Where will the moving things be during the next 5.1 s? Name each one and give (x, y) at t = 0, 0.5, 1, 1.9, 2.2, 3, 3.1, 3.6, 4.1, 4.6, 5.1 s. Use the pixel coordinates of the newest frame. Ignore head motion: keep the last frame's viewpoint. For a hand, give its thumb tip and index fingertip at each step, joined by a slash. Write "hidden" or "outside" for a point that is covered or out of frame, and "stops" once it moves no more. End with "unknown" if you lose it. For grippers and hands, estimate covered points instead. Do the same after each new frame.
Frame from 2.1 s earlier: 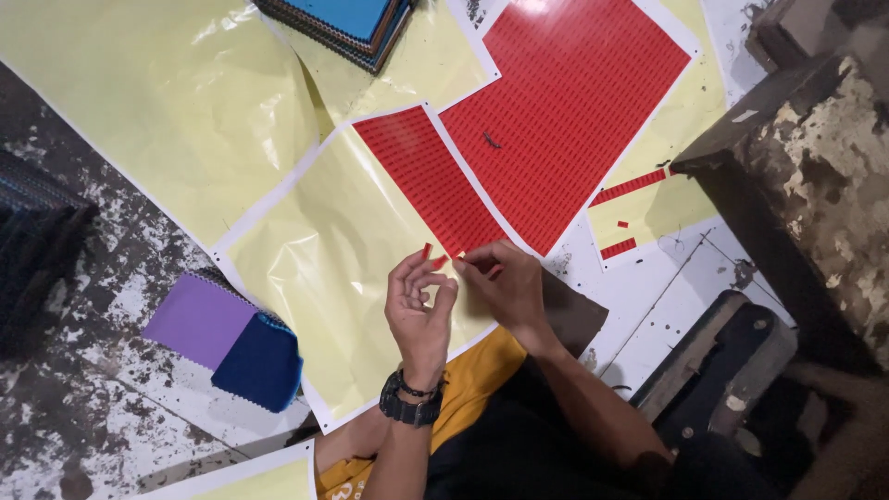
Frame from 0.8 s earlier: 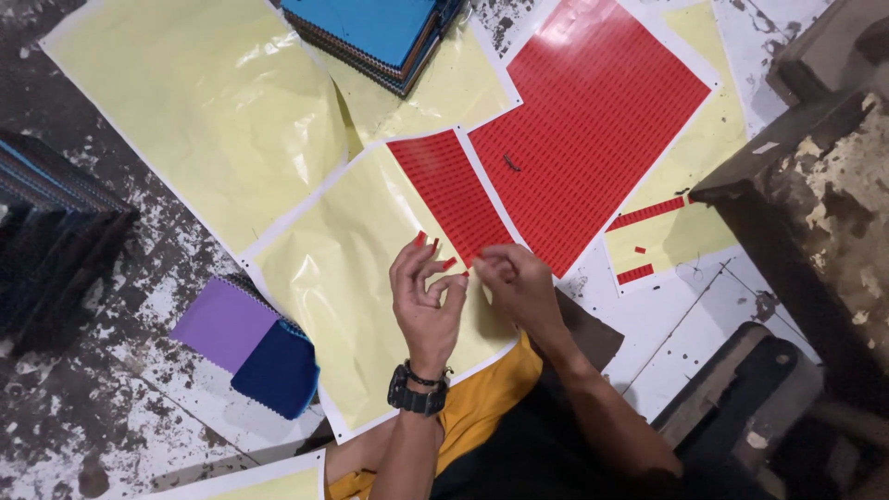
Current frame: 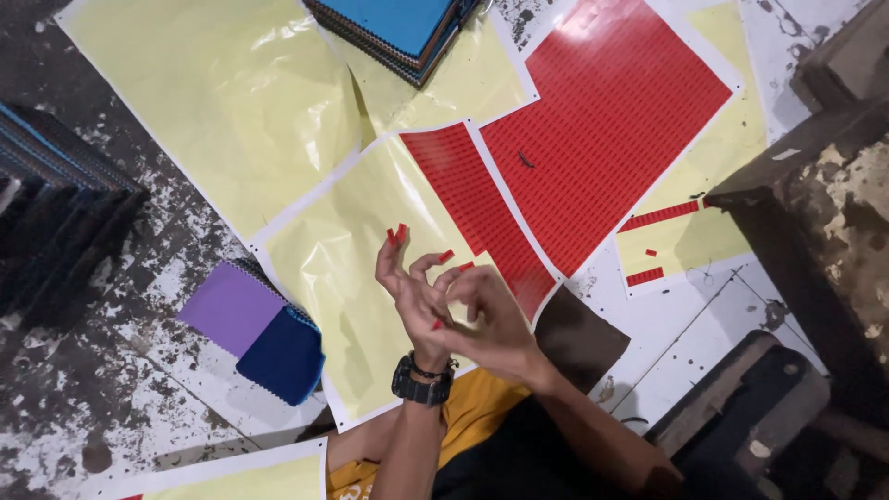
fabric swatch book: (257, 333) (257, 333) (257, 333) (257, 333) (257, 333) (254, 326) (273, 314) (300, 295) (308, 290) (306, 285) (301, 292)
small red sticker: (436, 325) (435, 333) (434, 323) (416, 323) (351, 369) hidden hidden hidden hidden hidden hidden
small red sticker: hidden hidden (438, 317) (408, 317) (343, 361) hidden hidden hidden hidden hidden hidden
small red sticker: hidden hidden hidden hidden hidden (177, 374) (177, 344) (180, 312) hidden hidden hidden
left hand: (403, 276)/(392, 238) (408, 282)/(397, 243) (392, 275)/(383, 240) (364, 280)/(360, 247) (283, 332)/(268, 293) (128, 428)/(155, 389) (167, 396)/(147, 375) (171, 357)/(168, 341) (185, 336)/(182, 321) (182, 344)/(150, 325) (185, 344)/(159, 316)
right hand: (426, 329)/(444, 298) (471, 260)/(479, 250) (436, 335)/(455, 298) (454, 296)/(463, 287) (369, 378)/(376, 323) (194, 374)/(191, 370) (188, 343)/(190, 337) (184, 310)/(193, 305) (214, 297)/(190, 286) (219, 307)/(217, 304) (196, 317)/(199, 313)

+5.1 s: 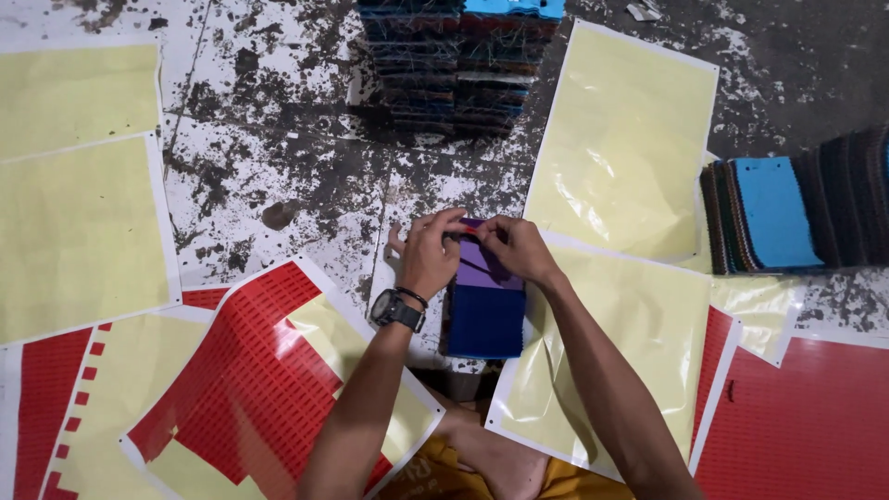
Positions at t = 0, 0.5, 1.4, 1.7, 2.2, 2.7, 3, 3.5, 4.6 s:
left hand: (448, 241)/(464, 212) (447, 230)/(464, 225) (448, 232)/(469, 224) (439, 230)/(454, 194) (449, 231)/(464, 195) (451, 234)/(468, 201) (441, 232)/(461, 217) (458, 233)/(469, 230) (451, 228)/(470, 206)
right hand: (481, 240)/(478, 238) (485, 232)/(486, 230) (489, 227)/(491, 224) (486, 262)/(487, 245) (483, 239)/(480, 236) (482, 234)/(479, 232) (487, 234)/(483, 234) (494, 229)/(492, 212) (484, 236)/(479, 235)

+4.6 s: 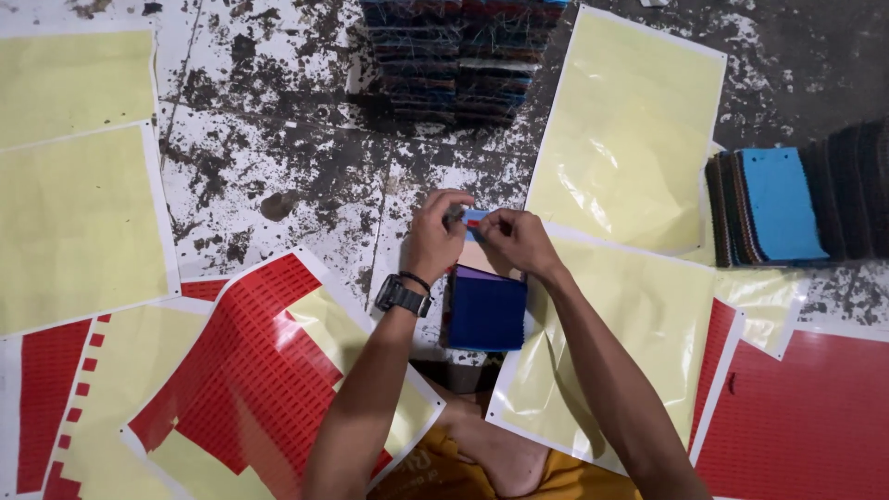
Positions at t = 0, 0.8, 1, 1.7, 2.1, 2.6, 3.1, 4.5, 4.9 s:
small red sticker: hidden hidden hidden (462, 253) (456, 253) (449, 252) (442, 252) hidden hidden
small red sticker: hidden hidden hidden (472, 241) (480, 218) (480, 220) hidden hidden hidden
left hand: (454, 224)/(473, 203) (458, 233)/(474, 223) (447, 235)/(460, 211) (464, 207)/(465, 199) (451, 223)/(462, 220) (459, 224)/(473, 224) (450, 202)/(459, 192) (462, 224)/(475, 220) (444, 223)/(456, 212)
right hand: (486, 233)/(481, 232) (492, 227)/(490, 207) (493, 219)/(494, 219) (482, 247)/(482, 247) (492, 227)/(484, 226) (503, 225)/(499, 205) (495, 269)/(495, 254) (503, 226)/(498, 206) (499, 222)/(501, 226)

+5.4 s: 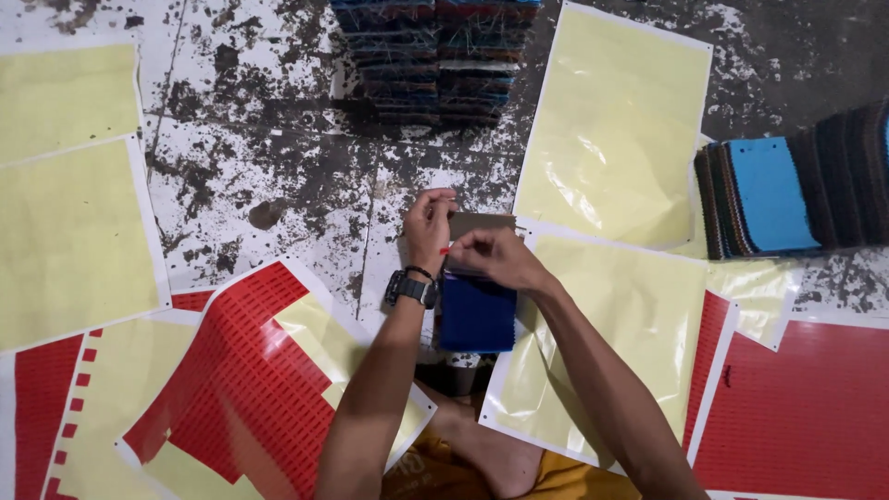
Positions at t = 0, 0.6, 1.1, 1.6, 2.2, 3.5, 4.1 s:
fabric swatch book: (478, 282) (480, 282) (480, 281) (481, 285) (476, 288) (472, 292) (490, 305)
small red sticker: (444, 251) (460, 216) (461, 218) (461, 221) hidden hidden hidden
left hand: (445, 202)/(456, 194) (420, 221)/(431, 215) (442, 226)/(454, 223) (428, 228)/(444, 219) (452, 242)/(465, 242) (457, 238)/(463, 234) (513, 284)/(528, 273)
right hand: (456, 260)/(454, 257) (471, 224)/(469, 225) (472, 229)/(476, 217) (478, 222)/(482, 223) (487, 288)/(475, 260) (462, 361)/(468, 338) (552, 352)/(573, 317)

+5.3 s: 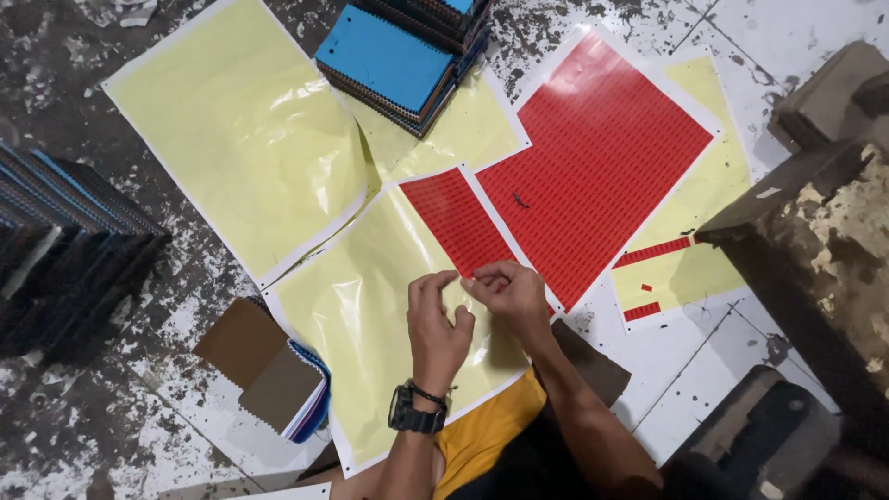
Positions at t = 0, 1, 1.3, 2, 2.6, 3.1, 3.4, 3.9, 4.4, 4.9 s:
left hand: (465, 311)/(457, 273) (461, 289)/(458, 283) (460, 294)/(454, 281) (456, 289)/(447, 274) (455, 287)/(433, 266) (459, 285)/(429, 249) (457, 280)/(426, 248) (454, 280)/(424, 251) (450, 268)/(423, 243) (442, 269)/(411, 250)
right hand: (468, 291)/(476, 276) (476, 288)/(480, 263) (471, 281)/(477, 275) (464, 282)/(470, 271) (465, 275)/(473, 262) (466, 266)/(467, 266) (474, 257)/(477, 246) (455, 267)/(465, 256) (458, 264)/(467, 256) (461, 271)/(466, 259)

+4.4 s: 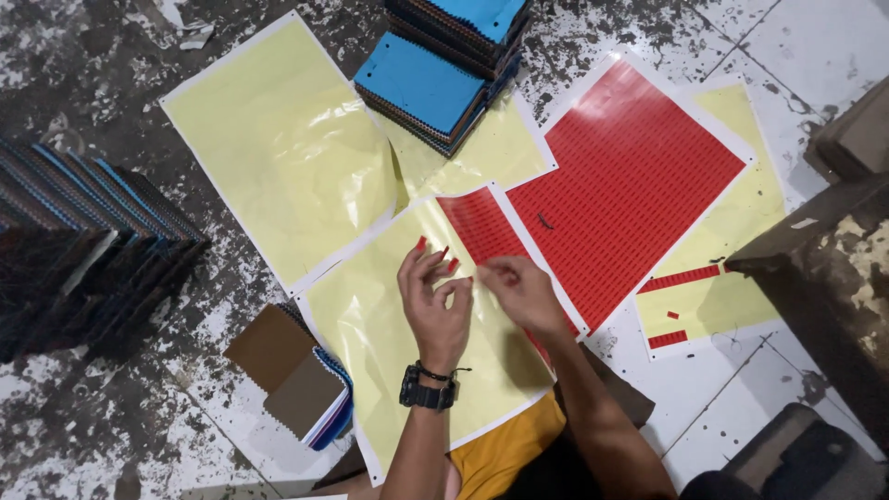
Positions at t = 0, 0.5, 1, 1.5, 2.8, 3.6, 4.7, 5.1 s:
fabric swatch book: (292, 375) (292, 375) (292, 375) (292, 375) (292, 375) (292, 375) (304, 345) (304, 344)
yellow backing sheet with a band of red stickers: (433, 325) (433, 325) (433, 325) (433, 325) (426, 334) (388, 384) hidden hidden
small red sticker: hidden hidden hidden (428, 324) (389, 394) hidden hidden hidden
left hand: (469, 279)/(444, 254) (461, 280)/(433, 260) (402, 268)/(407, 240) (394, 279)/(399, 247) (347, 338)/(354, 310) (241, 465)/(279, 434) (229, 369)/(228, 360) (234, 360)/(228, 343)
right hand: (478, 276)/(487, 268) (481, 283)/(486, 271) (443, 320)/(450, 312) (474, 272)/(483, 260) (472, 264)/(485, 252) (337, 387)/(331, 379) (242, 331)/(246, 331) (243, 332)/(248, 327)

